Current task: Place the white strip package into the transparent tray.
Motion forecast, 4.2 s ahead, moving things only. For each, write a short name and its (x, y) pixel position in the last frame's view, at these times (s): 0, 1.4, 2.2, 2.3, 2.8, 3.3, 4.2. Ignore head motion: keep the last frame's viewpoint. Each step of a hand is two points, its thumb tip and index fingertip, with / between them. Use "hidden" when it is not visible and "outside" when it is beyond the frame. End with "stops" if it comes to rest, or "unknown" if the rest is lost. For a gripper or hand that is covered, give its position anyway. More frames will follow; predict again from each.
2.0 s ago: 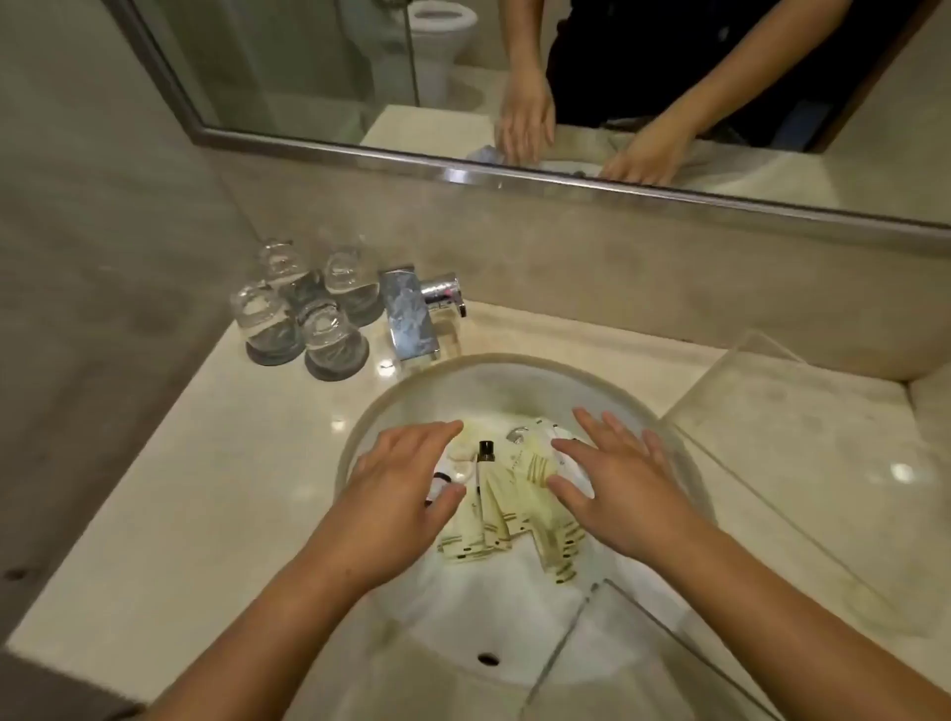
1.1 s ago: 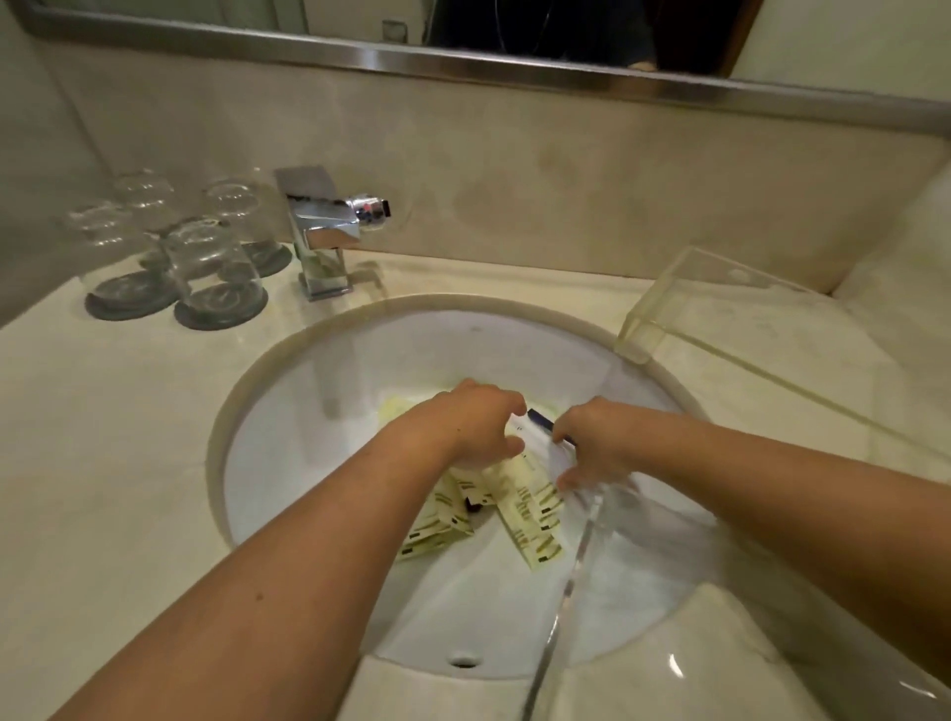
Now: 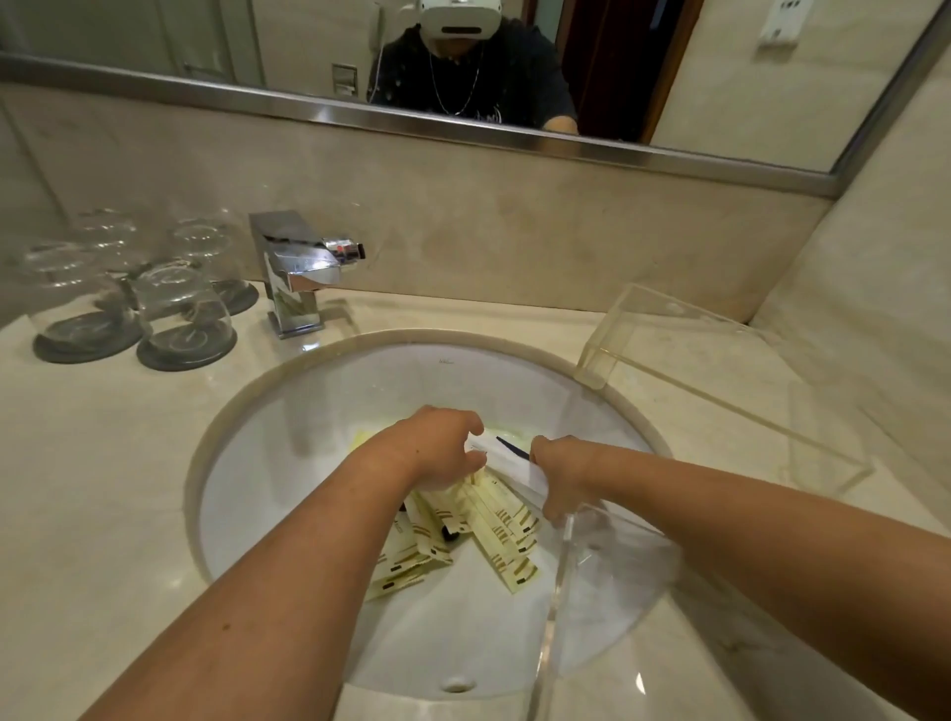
white strip packages: (520, 474) (668, 540) (696, 586) (700, 589) (687, 608) (677, 589) (682, 592)
left hand: (484, 451)/(481, 424) (684, 563)/(696, 535) (726, 590)/(713, 542) (724, 591)/(698, 556) (676, 591)/(666, 571) (681, 609)/(685, 583) (674, 636)/(695, 583)
right hand: (548, 520)/(540, 464) (834, 626)/(792, 594) (885, 653)/(882, 640) (897, 655)/(884, 658) outside/(830, 662) (833, 672)/(790, 609) (839, 700)/(784, 610)

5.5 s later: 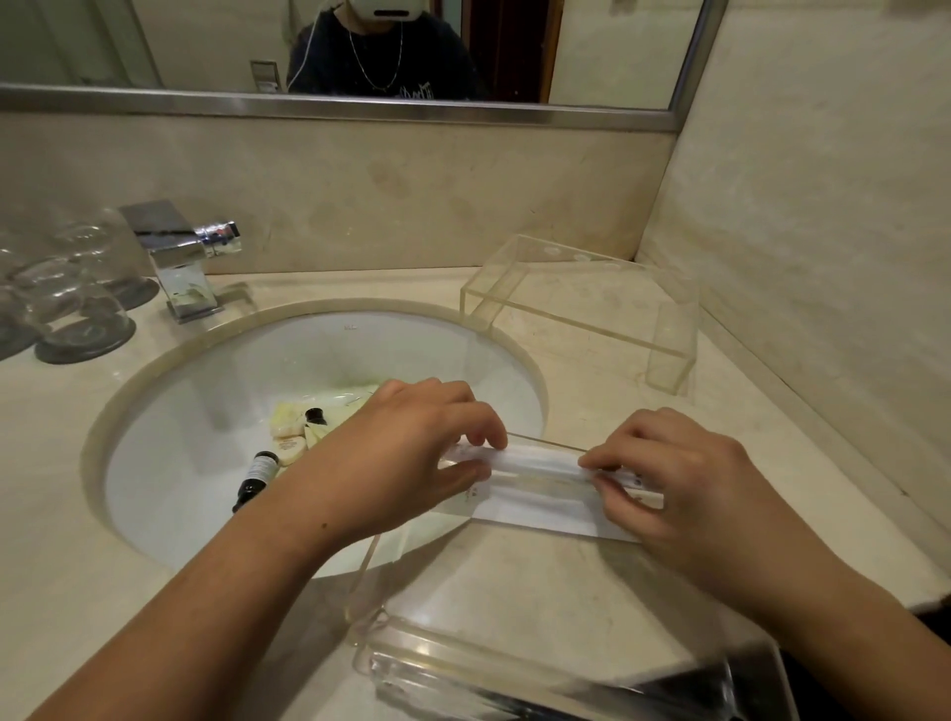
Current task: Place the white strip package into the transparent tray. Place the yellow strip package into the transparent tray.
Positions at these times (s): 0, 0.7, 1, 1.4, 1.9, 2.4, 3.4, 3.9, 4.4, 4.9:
yellow strip package: hidden hidden hidden hidden (408, 450) (408, 450) (390, 417) (400, 368) (421, 337) (460, 392)
left hand: (495, 466)/(505, 446) (504, 497)/(515, 454) (504, 492)/(517, 449) (502, 496)/(519, 446) (373, 381)/(386, 365) (356, 411)/(366, 399) (371, 404)/(378, 393) (366, 401)/(378, 360) (394, 379)/(395, 295) (425, 415)/(432, 335)
right hand: (601, 495)/(584, 476) (585, 536)/(561, 485) (588, 533)/(563, 481) (583, 521)/(560, 473) (448, 411)/(435, 378) (394, 420)/(397, 402) (413, 447)/(438, 436) (433, 376)/(459, 378) (465, 342)/(481, 368) (523, 385)/(551, 411)

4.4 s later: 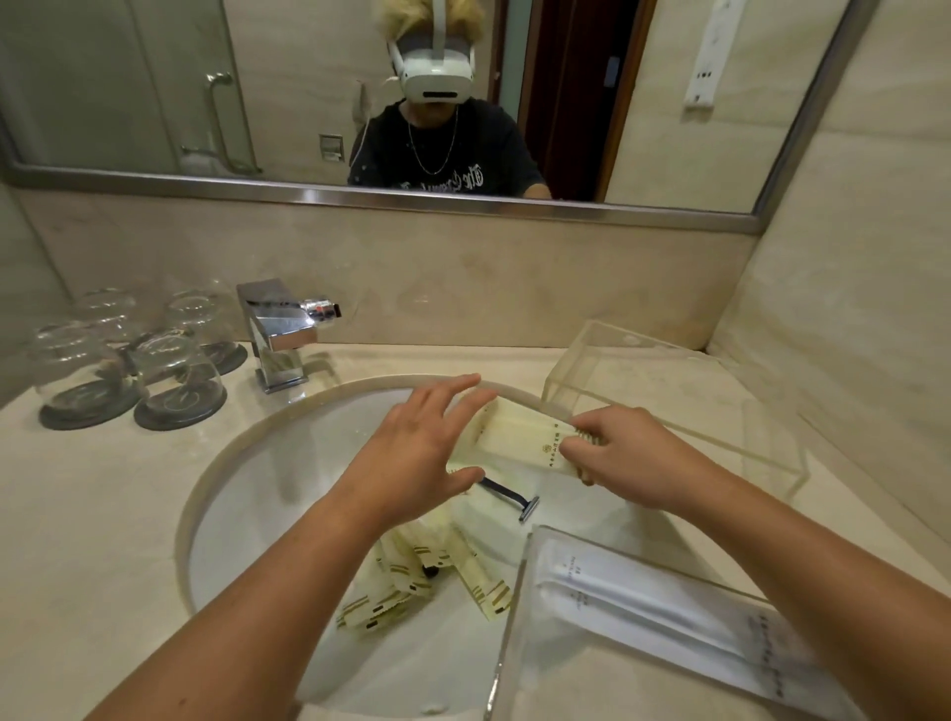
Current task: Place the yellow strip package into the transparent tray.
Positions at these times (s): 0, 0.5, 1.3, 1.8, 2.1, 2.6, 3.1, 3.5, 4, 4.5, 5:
yellow strip package: (528, 437) (583, 509) (662, 678) (652, 694) (636, 680) (628, 669) (621, 663) (643, 678) stops
left hand: (485, 472)/(493, 386) (546, 533)/(554, 445) outside/(616, 641) outside/(614, 672) (588, 701)/(597, 656) (586, 689)/(609, 649) (584, 683)/(598, 657) (603, 654)/(610, 625) (463, 479)/(480, 456) (413, 486)/(428, 469) (392, 480)/(403, 467)
right hand: (566, 442)/(581, 471) (648, 506)/(677, 537) outside/(707, 673) outside outside outside/(668, 701) outside/(662, 694) outside/(650, 658) (547, 533)/(529, 504) (452, 525)/(468, 509) (457, 575)/(489, 542)

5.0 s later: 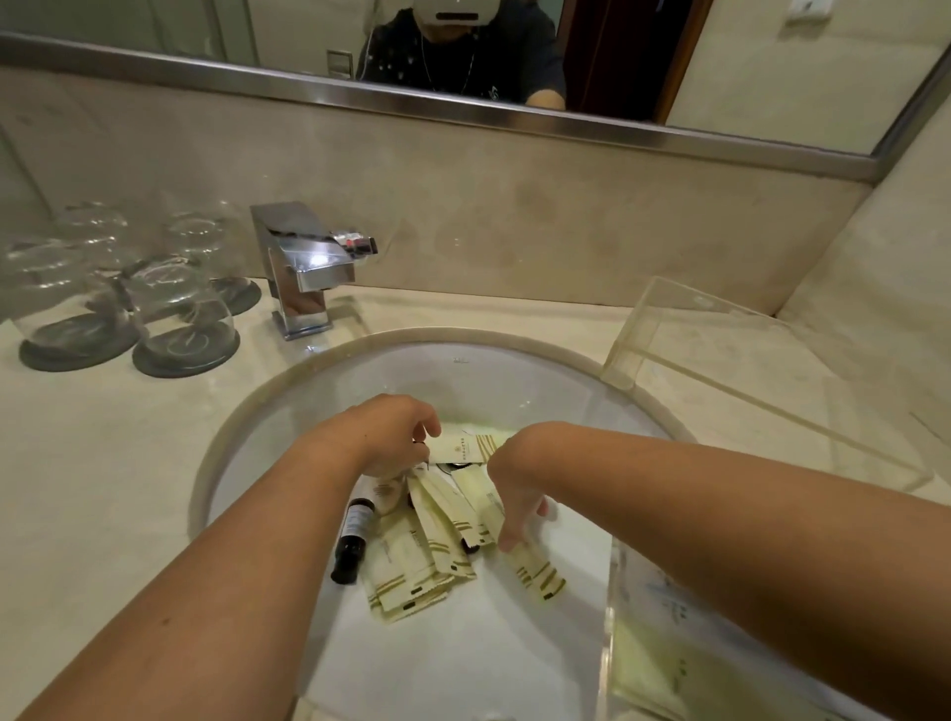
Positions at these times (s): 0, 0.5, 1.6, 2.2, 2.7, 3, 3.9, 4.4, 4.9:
yellow strip package: (513, 538) (514, 547) (541, 401) (643, 371) (693, 460) (696, 479) (713, 586) (733, 631) (725, 679)
yellow strip package: (458, 447) (469, 448) (477, 414) (534, 358) (571, 381) (658, 457) (738, 611) (767, 668) outside
left hand: (426, 445)/(437, 431) (443, 464)/(451, 474) (434, 444)/(439, 457) (483, 399)/(508, 370) (565, 486)/(621, 441) (599, 508)/(618, 492) (718, 669)/(660, 581) (728, 717)/(694, 623) outside/(723, 680)
right hand: (499, 554)/(534, 519) (485, 560)/(519, 524) (555, 405)/(542, 411) (664, 374)/(633, 358) (713, 424)/(653, 446) (727, 519)/(679, 477) (804, 710)/(717, 585) outside/(785, 620) outside/(809, 694)

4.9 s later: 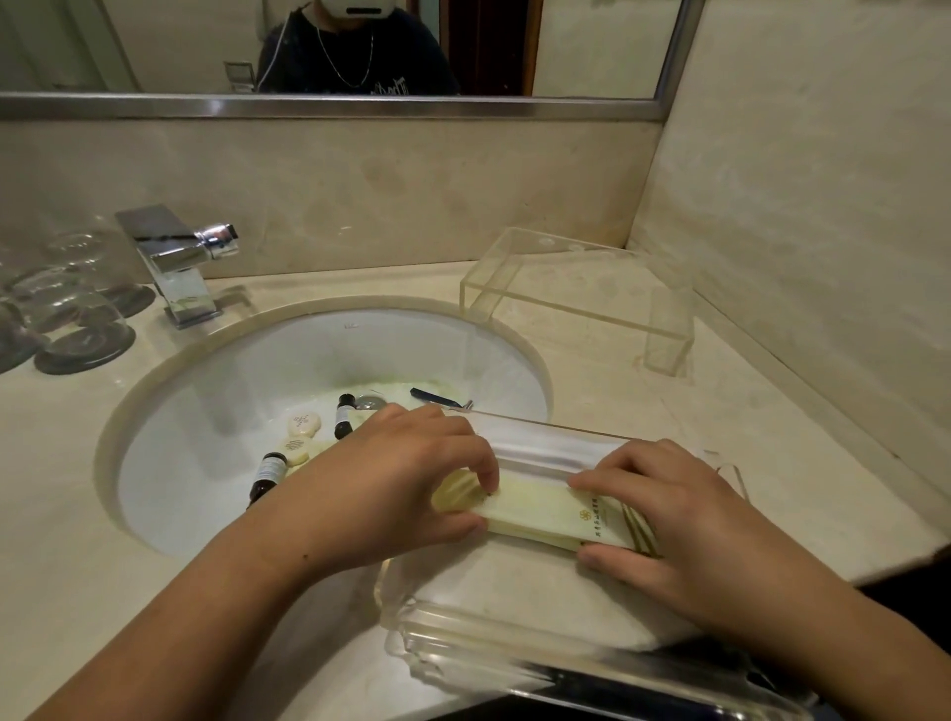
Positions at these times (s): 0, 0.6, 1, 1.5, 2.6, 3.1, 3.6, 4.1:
pale yellow square sachet: (348, 469) (348, 469) (348, 469) (348, 469) (348, 469) (351, 476) (348, 435) (364, 381)
pale yellow square sachet: (373, 441) (373, 441) (373, 441) (373, 441) (373, 441) (388, 446) (398, 410) (401, 376)
left hand: (491, 529)/(495, 488) (482, 524)/(485, 482) (486, 523)/(486, 482) (474, 444)/(478, 427) (313, 464)/(332, 442) (319, 480)/(337, 459) (335, 418)/(335, 418) (344, 363)/(349, 365)
right hand: (582, 567)/(563, 489) (587, 552)/(569, 519) (597, 558)/(575, 521) (574, 465)/(553, 438) (376, 421)/(343, 427) (376, 419)/(359, 436) (397, 395)/(397, 400) (390, 351)/(386, 341)

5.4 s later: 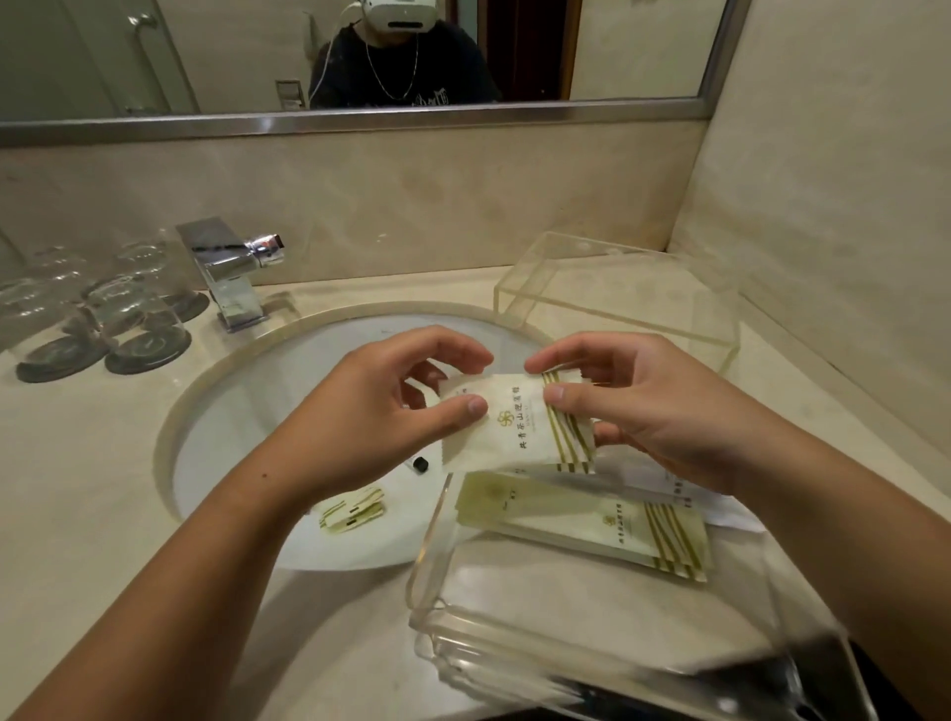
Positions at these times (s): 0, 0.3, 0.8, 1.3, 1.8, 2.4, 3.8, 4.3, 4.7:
pale yellow square sachet: (517, 422) (530, 503) (509, 564) (513, 577) stops
pale yellow square sachet: (528, 427) (539, 508) (518, 569) (522, 583) (519, 580) hidden hidden hidden hidden
small pale yellow sachets: (352, 510) hidden hidden hidden hidden hidden (361, 507) (356, 485) (374, 383)
left hand: (481, 403)/(489, 363) (501, 465)/(514, 431) (490, 524)/(503, 503) (506, 587)/(526, 519) (506, 574)/(524, 521) (433, 464)/(454, 424) (332, 509)/(385, 484) (334, 479)/(355, 465) (369, 400)/(365, 375)
right hand: (550, 396)/(530, 376) (560, 489)/(552, 458) (543, 570)/(526, 521) (571, 649)/(519, 522) (560, 616)/(524, 517) (493, 510)/(471, 454) (393, 473)/(379, 475) (412, 452)/(401, 444) (410, 363)/(413, 352)

